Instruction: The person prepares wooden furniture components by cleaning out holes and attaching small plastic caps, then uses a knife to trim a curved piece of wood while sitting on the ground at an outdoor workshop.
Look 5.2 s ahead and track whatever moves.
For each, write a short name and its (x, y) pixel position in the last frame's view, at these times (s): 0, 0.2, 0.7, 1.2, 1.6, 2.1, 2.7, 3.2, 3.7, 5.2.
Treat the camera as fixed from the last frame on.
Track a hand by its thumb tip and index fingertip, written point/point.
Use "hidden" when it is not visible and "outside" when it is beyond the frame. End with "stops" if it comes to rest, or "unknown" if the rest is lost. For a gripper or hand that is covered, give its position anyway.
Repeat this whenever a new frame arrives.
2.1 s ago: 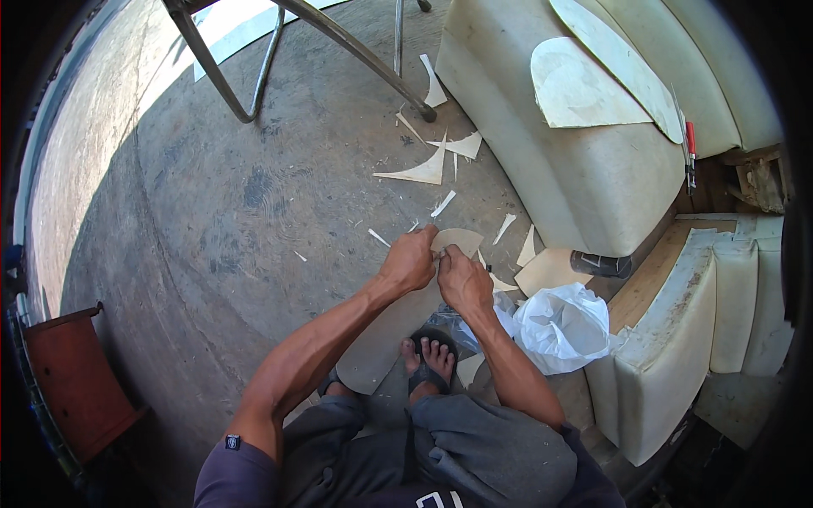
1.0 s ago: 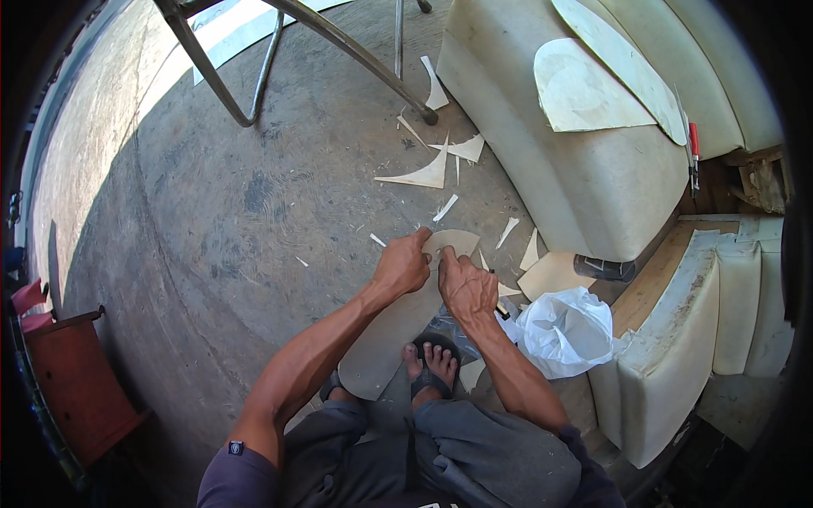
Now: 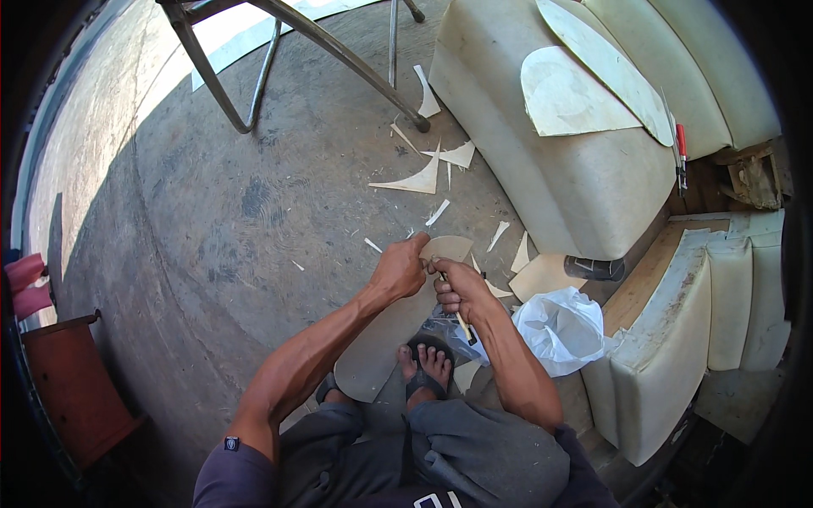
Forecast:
yellow utility knife: (459, 317) (457, 319) (451, 322) (449, 325) (447, 325) hidden hidden (455, 321) hidden (528, 290)
small black plastic clip: hidden hidden (485, 274) (485, 274) (485, 274) (485, 274) (485, 274) (485, 274) (485, 274) (421, 251)
left hand: (423, 262)/(425, 246) (423, 262)/(424, 247) (419, 261)/(422, 244) (420, 263)/(423, 248) (420, 263)/(422, 247) (420, 264)/(423, 246) (414, 262)/(415, 246) (415, 264)/(419, 249) (416, 256)/(410, 243) (409, 253)/(411, 249)
right hand: (438, 262)/(428, 273) (439, 260)/(434, 268) (438, 260)/(428, 269) (437, 261)/(430, 271) (437, 261)/(432, 272) (431, 257)/(431, 265) (437, 262)/(432, 267) (431, 266)/(425, 272) (508, 264)/(509, 264) (425, 254)/(428, 247)

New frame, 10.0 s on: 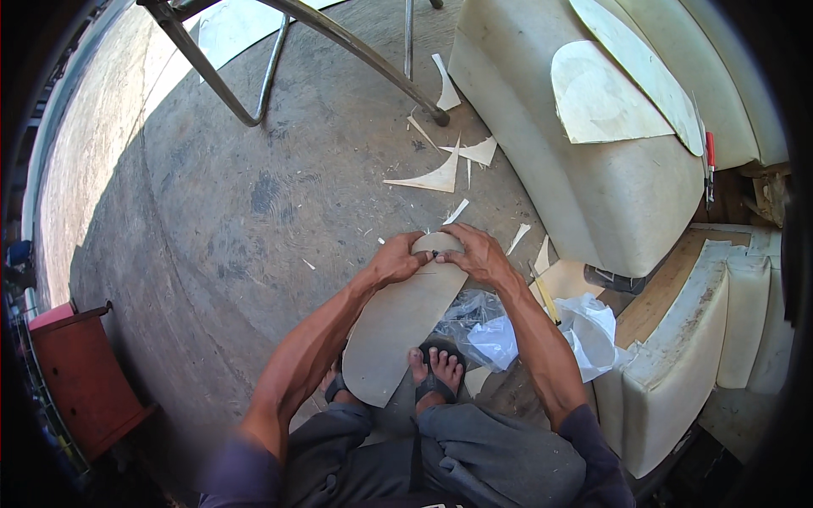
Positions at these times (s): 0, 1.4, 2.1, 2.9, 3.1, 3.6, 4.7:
long rounded plywood panel: (399, 319) (397, 318) (398, 318) (398, 317) (400, 319) (387, 332) (384, 362)
small black plastic clip: (434, 254) (431, 252) (434, 253) (432, 252) (435, 256) (437, 257) (447, 301)
left hand: (430, 255)/(428, 246) (428, 255)/(426, 248) (428, 257)/(424, 245) (431, 259)/(425, 243) (435, 261)/(429, 248) (438, 268)/(433, 247) (438, 312)/(436, 289)
right hand: (440, 259)/(441, 232) (445, 248)/(435, 230) (441, 256)/(434, 230) (440, 255)/(434, 231) (450, 256)/(442, 232) (478, 257)/(476, 233) (489, 306)/(491, 281)

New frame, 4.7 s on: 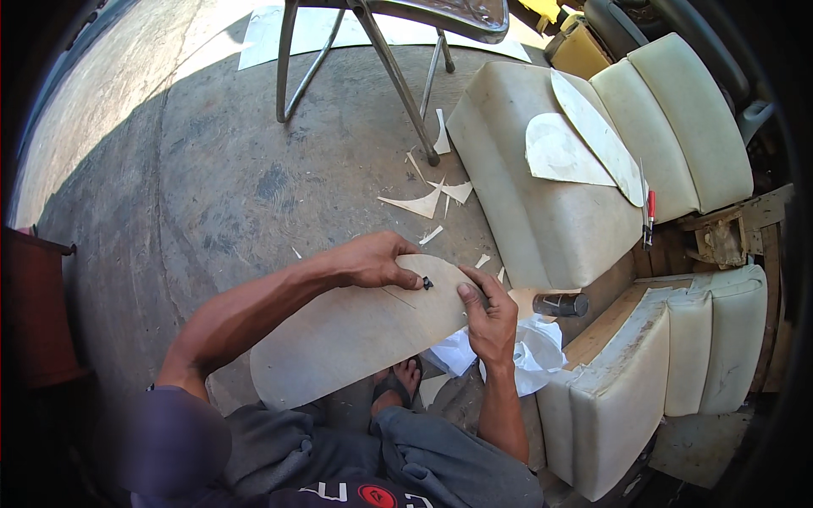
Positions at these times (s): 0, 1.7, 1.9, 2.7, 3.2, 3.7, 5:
small black plastic clip: (427, 283) (429, 284) (428, 287) (435, 292) (433, 291) (433, 292) (441, 271)
left hand: (421, 287)/(417, 276) (430, 296)/(428, 278) (432, 295)/(430, 284) (435, 293)/(430, 285) (431, 286)/(427, 284) (429, 291)/(425, 284) (437, 262)/(430, 262)
right hand: (462, 286)/(465, 269) (473, 294)/(472, 278) (472, 295)/(472, 280) (474, 295)/(473, 284) (472, 295)/(471, 284) (471, 295)/(470, 284) (449, 282)/(460, 266)

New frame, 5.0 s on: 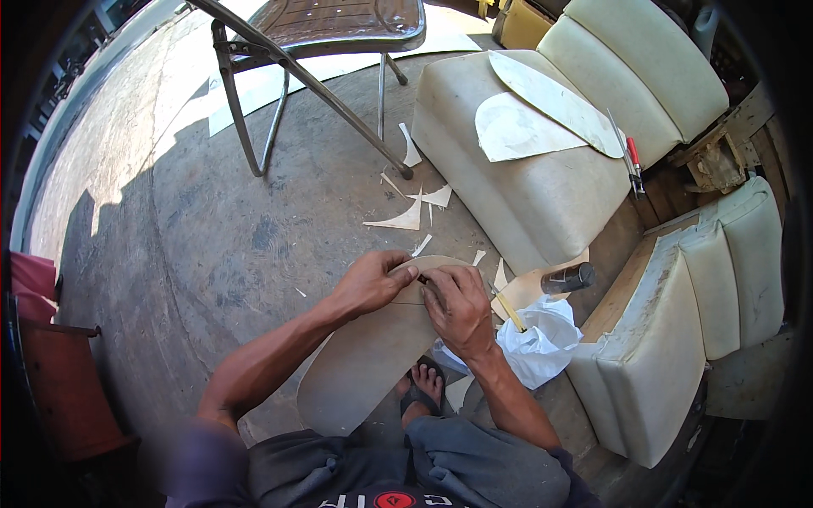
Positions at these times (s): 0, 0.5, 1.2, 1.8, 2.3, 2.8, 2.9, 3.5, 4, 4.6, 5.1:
long rounded plywood panel: (377, 349) (379, 348) (356, 343) (367, 346) (370, 348) (370, 348) (370, 346) (365, 341) (365, 344) (371, 343) (372, 342)
small black plastic clip: (422, 278) (408, 277) (389, 276) (397, 280) (402, 281) (400, 282) (401, 281) (396, 269) (405, 275) stops
left hand: (416, 271)/(413, 272) (425, 282)/(425, 272) (395, 277)/(397, 270) (397, 273)/(397, 276) (403, 280)/(398, 273) (404, 280)/(404, 274) (404, 280)/(406, 276) (395, 261)/(398, 268) (401, 264)/(400, 277) (403, 273)/(400, 277) (400, 271)/(399, 273)
right hand: (432, 287)/(437, 269) (456, 276)/(464, 258) (424, 268)/(432, 250) (429, 273)/(438, 253) (436, 274)/(443, 254) (433, 273)/(439, 255) (434, 272)/(439, 255) (444, 272)/(454, 249) (426, 280)/(444, 251) (431, 281)/(450, 254) (464, 265)/(461, 249)

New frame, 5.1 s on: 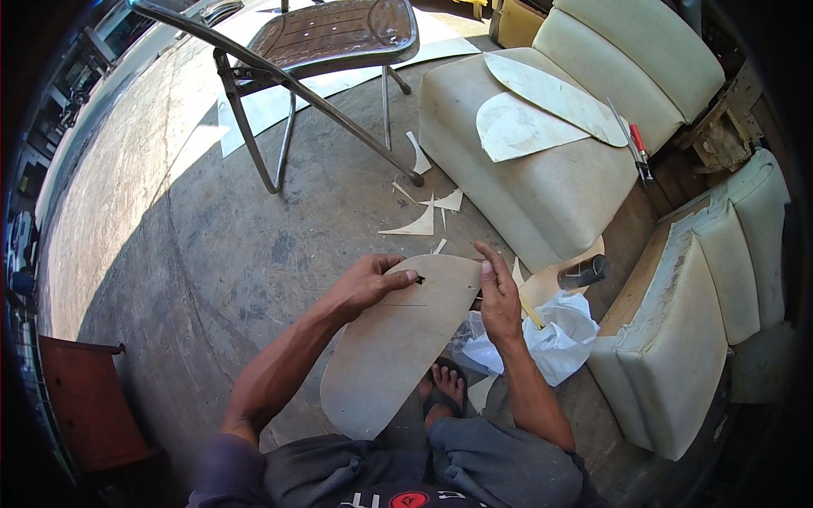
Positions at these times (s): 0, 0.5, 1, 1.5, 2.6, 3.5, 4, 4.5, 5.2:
long rounded plywood panel: (394, 344) (387, 349) (404, 345) (410, 353) (390, 360) (390, 357) (390, 358) (375, 344) (383, 336)
small black plastic clip: (419, 279) (422, 279) hidden hidden hidden hidden hidden (464, 305) hidden
left hand: (418, 274)/(417, 277) (418, 270)/(418, 280) (432, 292)/(435, 290) (444, 291)/(442, 293) (432, 299)/(437, 298) (433, 294)/(435, 291) (433, 295)/(434, 299) (405, 285)/(409, 282) (419, 308)/(416, 289)
right hand: (479, 265)/(476, 250) (431, 293)/(436, 270) (450, 281)/(452, 268) (454, 292)/(450, 288) (436, 297)/(443, 296) (443, 302)/(442, 295) (440, 303)/(441, 293) (494, 306)/(498, 298) (448, 329)/(451, 311)

